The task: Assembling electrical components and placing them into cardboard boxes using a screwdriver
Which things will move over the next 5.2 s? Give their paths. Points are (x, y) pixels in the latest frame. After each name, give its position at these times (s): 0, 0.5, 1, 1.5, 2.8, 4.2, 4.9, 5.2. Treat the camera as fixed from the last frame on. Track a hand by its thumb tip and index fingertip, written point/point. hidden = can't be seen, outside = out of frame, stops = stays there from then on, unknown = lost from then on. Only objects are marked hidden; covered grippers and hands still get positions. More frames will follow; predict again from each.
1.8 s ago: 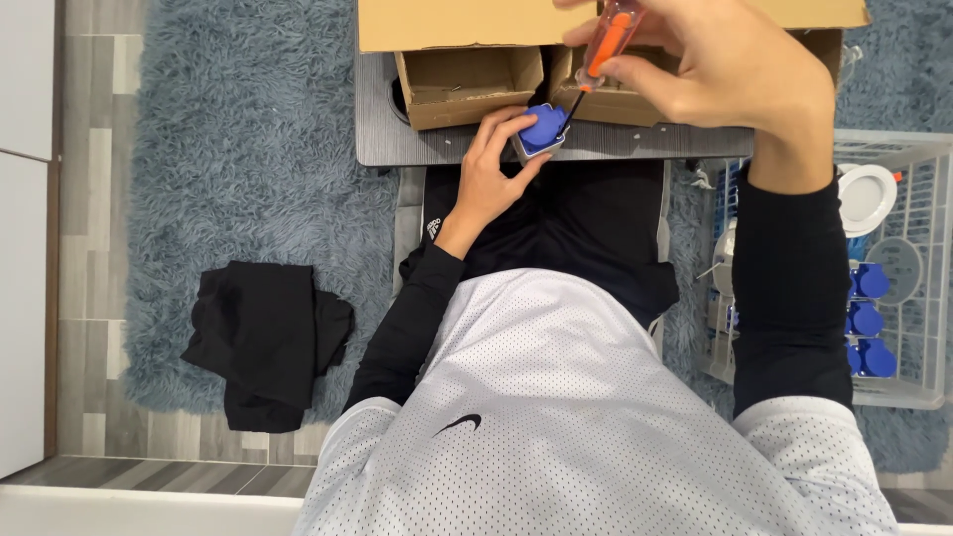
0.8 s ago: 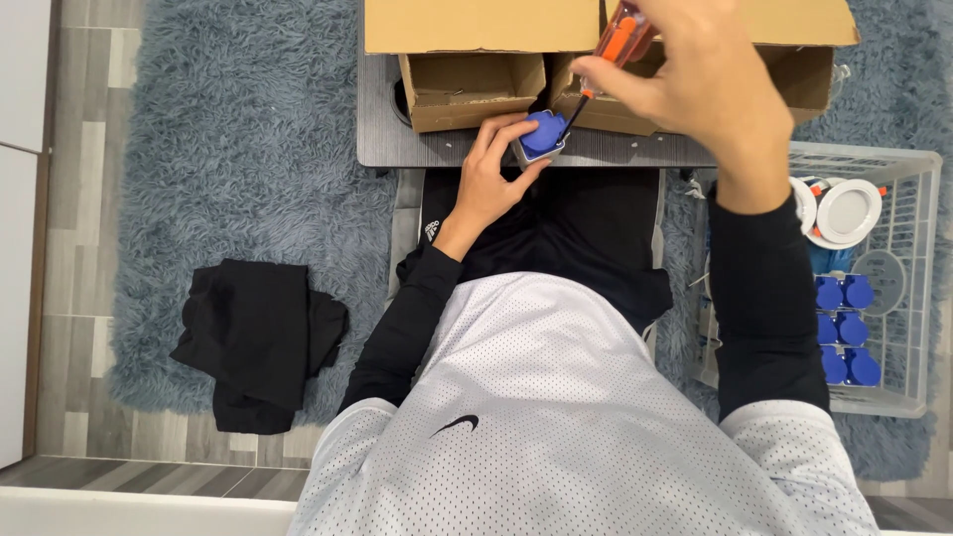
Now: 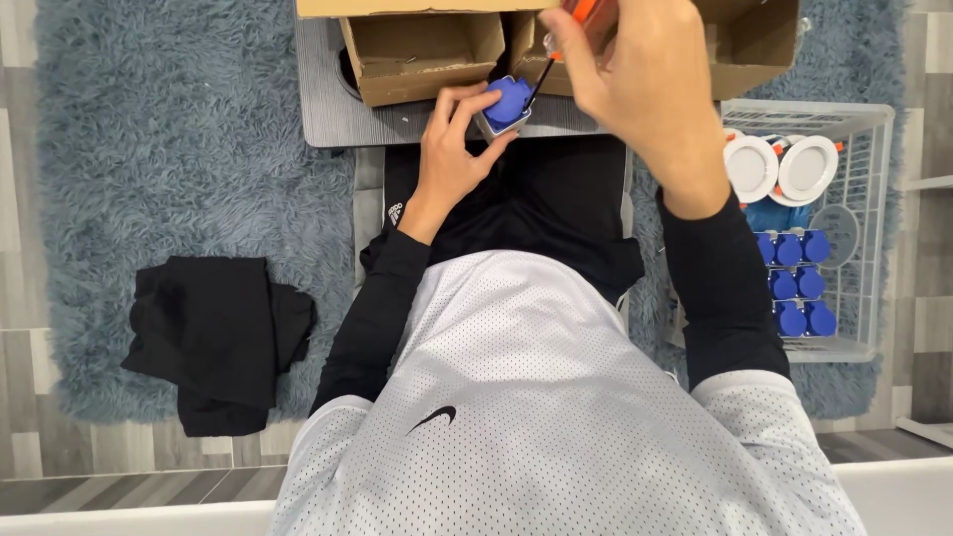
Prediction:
orange-handled screwdriver: (569, 30) outside outside (624, 40) (654, 178) (661, 184) (581, 173) (531, 142)
small metal screw: hidden hidden (380, 15) (441, 27) (470, 183) (498, 212) hidden hidden
left hand: (514, 133)/(496, 97) (517, 132)/(496, 94) (518, 139)/(509, 106) (514, 136)/(486, 99) (478, 192)/(482, 173) (493, 217)/(501, 214) (572, 228)/(573, 169) (540, 163)/(537, 109)
right hand: (551, 14)/(583, 6) outside outside (672, 37)/(705, 14) (708, 185)/(744, 159) (707, 187)/(790, 132) (560, 170)/(597, 130) (558, 137)/(605, 74)

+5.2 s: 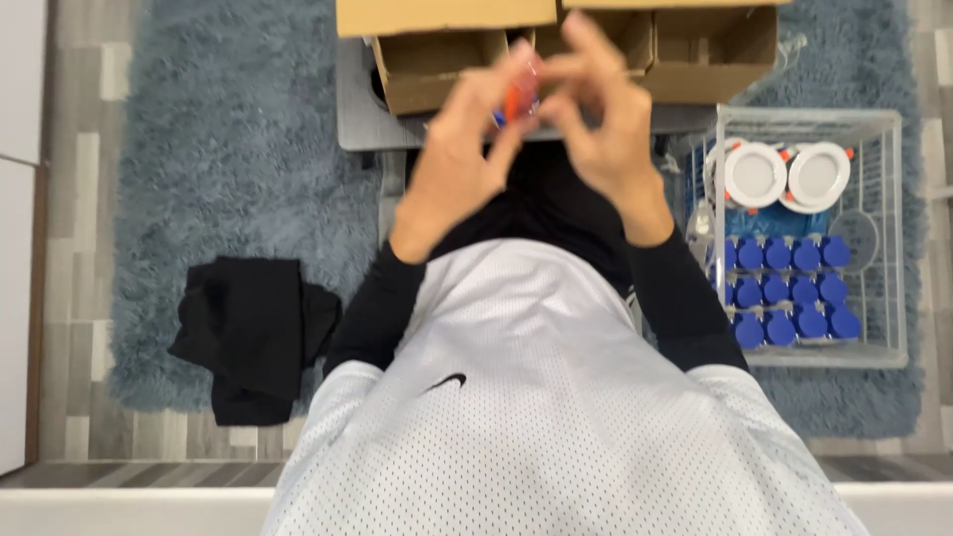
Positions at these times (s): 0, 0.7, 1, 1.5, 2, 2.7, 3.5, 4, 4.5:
orange-handled screwdriver: (518, 95) (483, 42) (505, 41) (518, 46) (515, 49) (511, 31) (519, 44) stops
left hand: (528, 118)/(519, 59) (496, 55)/outside (516, 54)/outside (514, 17)/outside (509, 22)/outside (540, 37)/outside (522, 30)/outside (512, 24)/outside (505, 19)/outside
right hand: (543, 95)/(575, 29) (504, 140)/(508, 101) stops

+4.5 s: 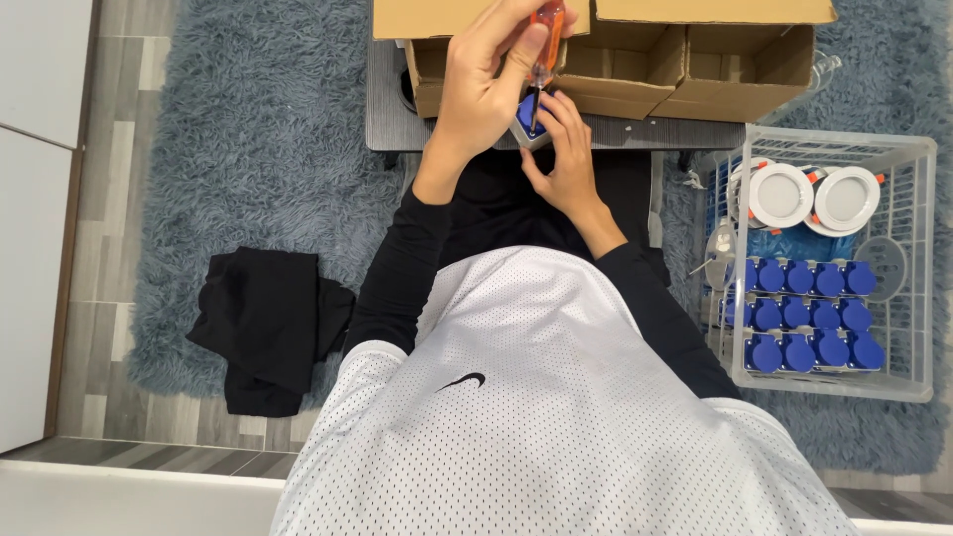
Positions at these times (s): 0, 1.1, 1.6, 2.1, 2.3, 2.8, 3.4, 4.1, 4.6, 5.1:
orange-handled screwdriver: (545, 54) (547, 60) (541, 52) (541, 66) (544, 47) (544, 62) (541, 50) (461, 42) (415, 38) (432, 40)
left hand: (540, 29)/outside (535, 37)/(563, 19) (554, 46)/(549, 55) (541, 38)/(558, 40) (562, 48)/(546, 54) (534, 37)/(563, 33) (557, 48)/(552, 47) unknown

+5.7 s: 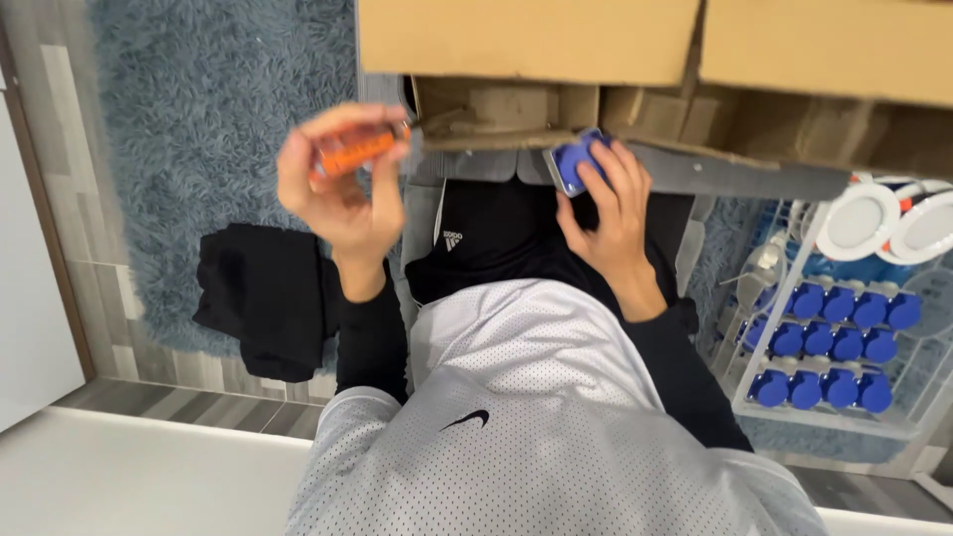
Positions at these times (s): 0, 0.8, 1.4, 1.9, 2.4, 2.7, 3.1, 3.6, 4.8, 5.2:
orange-handled screwdriver: (380, 143) (396, 117) (381, 319) (442, 443) (426, 415) (420, 410) (426, 391) (370, 351) (500, 217) (527, 222)
small metal screw: hidden hidden (556, 252) (613, 366) (596, 353) (592, 351) (591, 341) (568, 371) hidden hidden
left hand: (399, 134)/(289, 128) (423, 135)/(342, 102) (410, 295)/(239, 364) (463, 419)/(286, 459) (445, 400)/(280, 415) (438, 398)/(274, 412) (443, 385)/(287, 377) (390, 341)/(205, 356) (530, 209)/(497, 203) (565, 205)/(532, 170)
right hand: (561, 192)/(579, 166) (564, 201)/(580, 176) (577, 237)/(604, 212) (600, 297)/(584, 264) (605, 288)/(593, 266) (603, 288)/(597, 270) (599, 279)/(601, 270) (552, 291)/(589, 244) (557, 212)/(562, 225) (553, 212)/(562, 220)

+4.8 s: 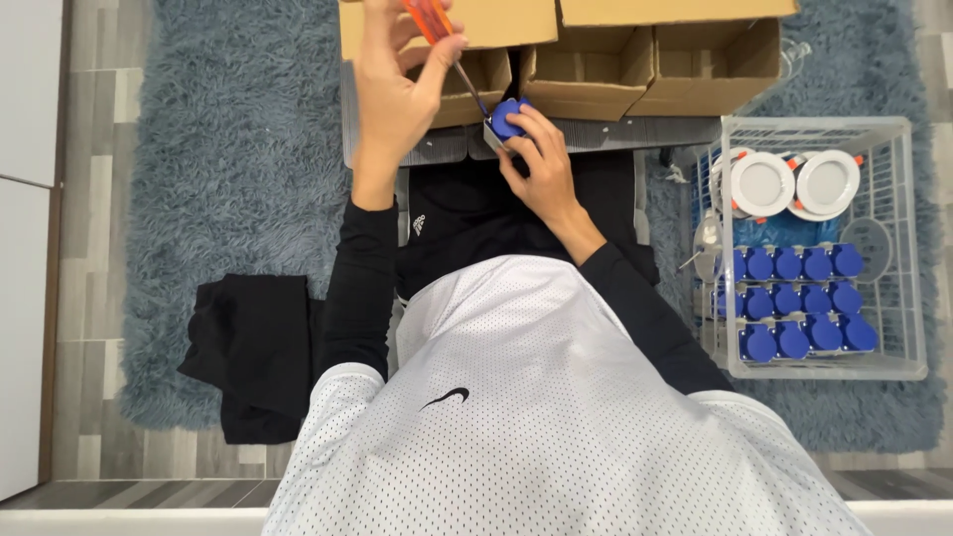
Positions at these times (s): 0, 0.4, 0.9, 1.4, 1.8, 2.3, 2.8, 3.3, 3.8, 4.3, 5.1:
orange-handled screwdriver: (438, 33) (453, 25) (465, 31) (466, 33) (469, 32) (470, 35) (472, 38) (473, 39) (481, 38) (470, 33) (470, 36)
left hand: (458, 36)/(430, 3) (472, 3)/outside (459, 3)/outside (449, 2)/outside (458, 7)/outside (453, 5)/outside (452, 3)/outside (454, 5)/(480, 4) (470, 8)/(480, 7) (478, 9)/outside (462, 3)/outside

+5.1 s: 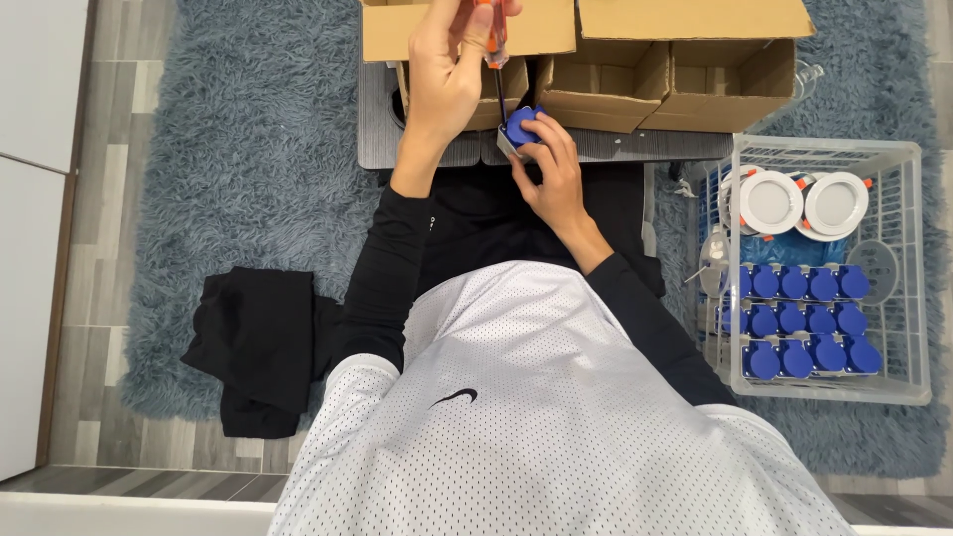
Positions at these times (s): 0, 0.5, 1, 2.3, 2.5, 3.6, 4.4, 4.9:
orange-handled screwdriver: (494, 39) (498, 33) hidden (427, 39) (418, 32) (384, 58) (379, 30) (453, 22)
blue-capped grey electrical socket: (520, 131) (520, 130) (519, 131) (520, 130) (520, 129) (524, 131) (533, 164) (531, 162)
left hand: (488, 6)/outside (515, 31)/(516, 7) unknown
right hand: (513, 153)/(519, 152) (512, 152)/(519, 152) (513, 152)/(519, 152) (513, 152)/(519, 152) (513, 152)/(519, 151) (516, 152)/(523, 152) (515, 188)/(524, 176) (517, 185)/(524, 179)

